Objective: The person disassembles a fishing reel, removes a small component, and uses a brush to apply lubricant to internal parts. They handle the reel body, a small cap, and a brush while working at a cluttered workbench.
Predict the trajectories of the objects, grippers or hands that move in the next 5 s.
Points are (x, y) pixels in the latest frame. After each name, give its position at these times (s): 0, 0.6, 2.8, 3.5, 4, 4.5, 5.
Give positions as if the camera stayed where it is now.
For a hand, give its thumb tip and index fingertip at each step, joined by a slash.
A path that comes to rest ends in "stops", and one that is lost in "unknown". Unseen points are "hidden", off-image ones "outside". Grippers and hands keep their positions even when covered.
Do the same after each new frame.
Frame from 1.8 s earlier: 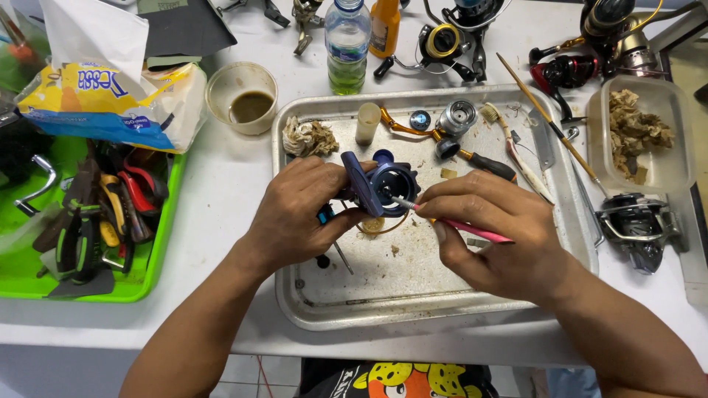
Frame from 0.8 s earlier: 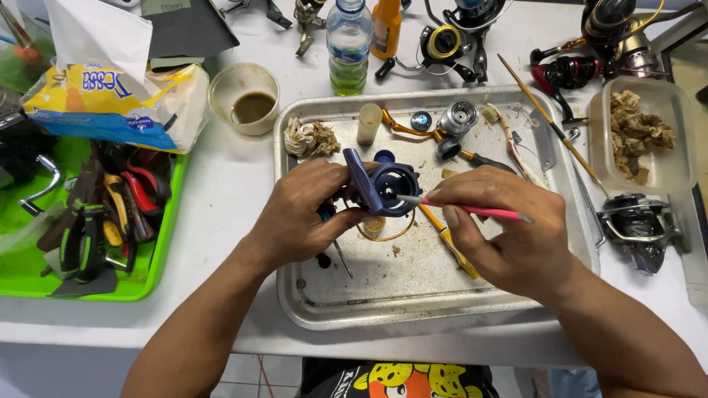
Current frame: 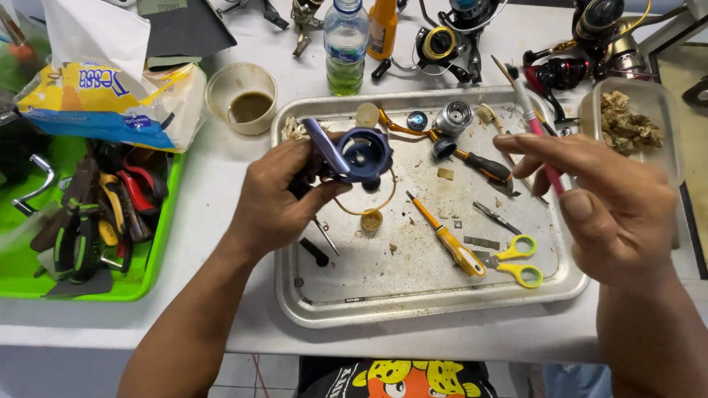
purple-blue fishing reel body: (342, 157) (284, 127) (249, 122) (245, 120) stops
pink-handled small brush: (539, 135) (434, 191) (405, 195) stops
orange oil bottle with black nozzle: (382, 28) (382, 28) hidden (412, 206) (410, 205) (412, 204) (427, 194)
left hand: (348, 186)/(337, 147) (299, 160)/(275, 108) (271, 158)/(239, 101) (268, 156)/(229, 99) stops
right hand: (570, 193)/(520, 142) (437, 200)/(431, 186) unknown

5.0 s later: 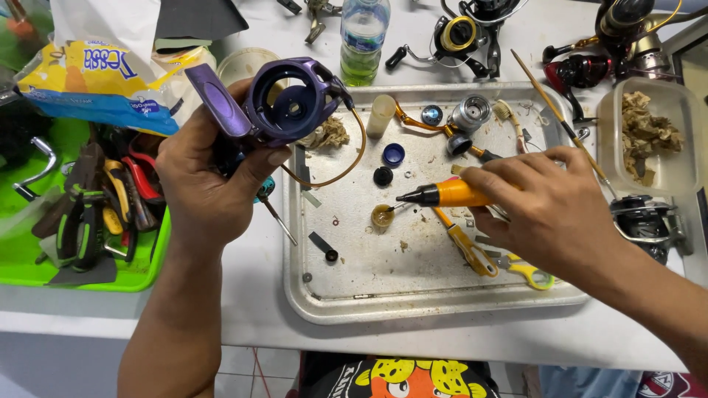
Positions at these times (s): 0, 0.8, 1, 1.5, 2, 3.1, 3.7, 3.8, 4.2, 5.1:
purple-blue fishing reel body: (263, 108) (266, 106) (266, 108) (294, 117) (295, 113) (305, 120) (312, 124) (312, 124) (313, 123) (341, 160)
pink-handled small brush: (407, 203) (407, 203) (407, 203) (407, 203) (429, 200) (428, 205) (426, 210) (432, 207) (431, 205) (449, 211)
orange oil bottle with black nozzle: (456, 193) outside outside (401, 3) (402, 9) stops
left hand: (286, 147)/(248, 86) (285, 146)/(250, 88) (287, 146)/(255, 85) (307, 154)/(281, 96) (310, 152)/(285, 94) (318, 156)/(296, 100) (324, 159)/(307, 102) (324, 160)/(307, 103) (324, 159)/(306, 102) (341, 179)/(331, 148)
right hand: (470, 207)/(461, 173) outside (395, 2)/outside (394, 11)/outside (431, 196)/(428, 186) (427, 216)/(415, 210) (412, 223)/(404, 215) (411, 223)/(403, 214) (412, 220)/(406, 211) (425, 215)/(415, 214)

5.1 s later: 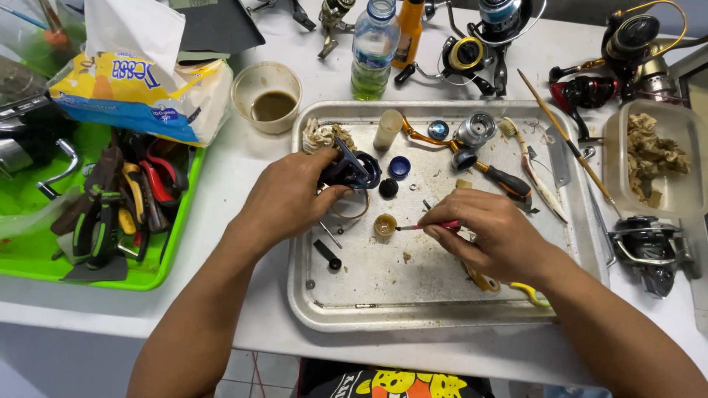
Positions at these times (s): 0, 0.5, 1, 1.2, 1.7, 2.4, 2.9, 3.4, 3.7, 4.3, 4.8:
purple-blue fishing reel body: (346, 171) (340, 176) (344, 185) (344, 185) (343, 186) (353, 195) (360, 193) stops
pink-handled small brush: (440, 226) (443, 225) (437, 220) (427, 203) (391, 199) (418, 192) (458, 198) (493, 189) (533, 271) (504, 264) (499, 256)
small yellowish grease cap: (385, 226) (385, 226) (385, 226) (385, 226) (385, 226) (402, 223) (416, 237) (409, 237) (406, 223) (411, 229) (413, 232)
left hand: (345, 190)/(337, 159) (336, 198)/(325, 161) (354, 217)/(332, 216) (365, 208)/(340, 220) (363, 204)/(346, 207) (382, 214)/(377, 209) (396, 233)/(422, 229) (388, 239)/(420, 224) (394, 234)/(417, 207) (399, 242)/(422, 214) (401, 242)/(427, 219)
right hand: (425, 228)/(416, 227) (423, 227)/(415, 226) (433, 221)/(416, 221) (423, 221)/(409, 208) (392, 243)/(385, 211) (405, 235)/(401, 199) (413, 248)/(427, 211) (449, 248)/(460, 204) (524, 277)/(495, 247) (485, 265)/(463, 249) (477, 259)/(457, 246)

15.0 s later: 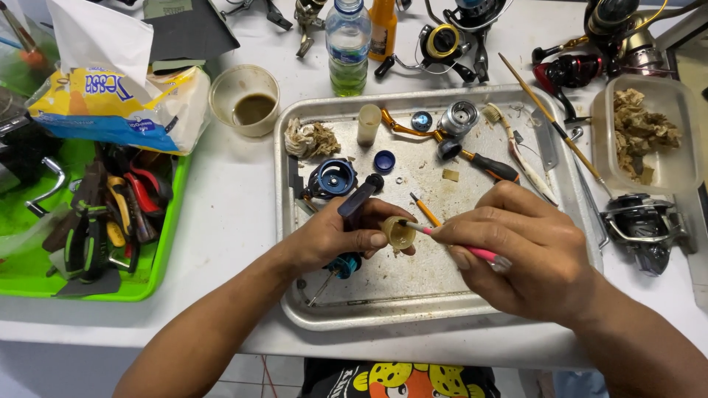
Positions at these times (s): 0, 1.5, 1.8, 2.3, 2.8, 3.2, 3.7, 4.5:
pink-handled small brush: (454, 242) (447, 249) (448, 240) (457, 230) (451, 246) (469, 239) (476, 202) (482, 198)
small yellowish grease cap: (398, 232) (397, 230) (397, 230) (395, 226) (385, 211) (384, 212) (387, 219) (389, 223)
left hand: (384, 242)/(410, 218) (384, 240)/(411, 221) (383, 240)/(409, 219) (381, 234)/(409, 217) (370, 218)/(401, 208) (368, 218)/(400, 208) (370, 227)/(400, 209) (374, 233)/(403, 212)
right hand: (449, 251)/(439, 234) (447, 248)/(434, 235) (446, 246)/(431, 235) (460, 233)/(438, 226) (459, 262)/(435, 243) (482, 250)/(453, 235) (493, 197)/(463, 197) (496, 193)/(470, 193)

